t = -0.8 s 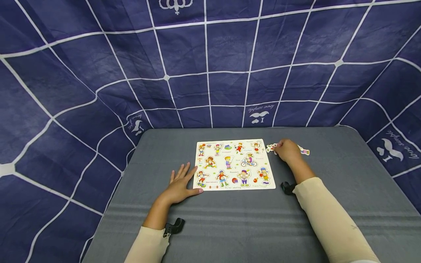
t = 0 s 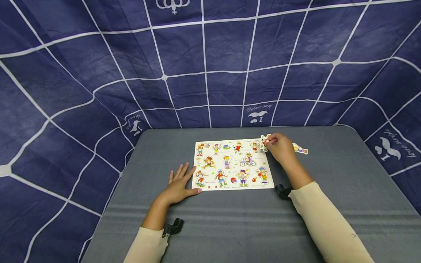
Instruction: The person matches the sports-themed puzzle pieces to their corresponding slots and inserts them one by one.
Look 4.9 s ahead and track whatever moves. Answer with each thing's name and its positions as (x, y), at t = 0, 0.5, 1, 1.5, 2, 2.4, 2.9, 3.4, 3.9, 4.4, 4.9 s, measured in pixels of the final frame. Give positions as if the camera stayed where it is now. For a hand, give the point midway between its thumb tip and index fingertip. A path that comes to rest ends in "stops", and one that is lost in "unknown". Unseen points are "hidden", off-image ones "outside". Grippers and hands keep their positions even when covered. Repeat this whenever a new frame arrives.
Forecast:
soccer player puzzle piece: (264, 142) (248, 144) (239, 146) stops
right hand: (267, 142) (250, 143) (241, 145) (238, 146) (238, 147) (237, 147) (244, 142) (258, 142) (275, 140) (295, 141) (301, 151)

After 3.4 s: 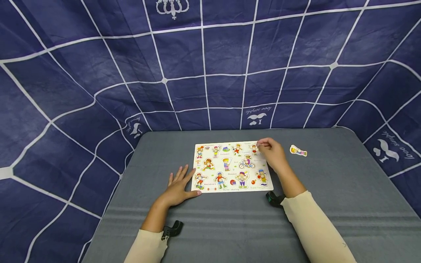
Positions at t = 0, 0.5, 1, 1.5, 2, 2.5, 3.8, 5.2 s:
blond child in purple puzzle piece: (298, 150) (298, 150) (298, 150) (298, 150) (298, 150) (294, 149) (245, 160) hidden
right hand: (257, 144) (273, 142) (293, 143) (300, 153) (298, 153) (296, 151) (243, 163) unknown

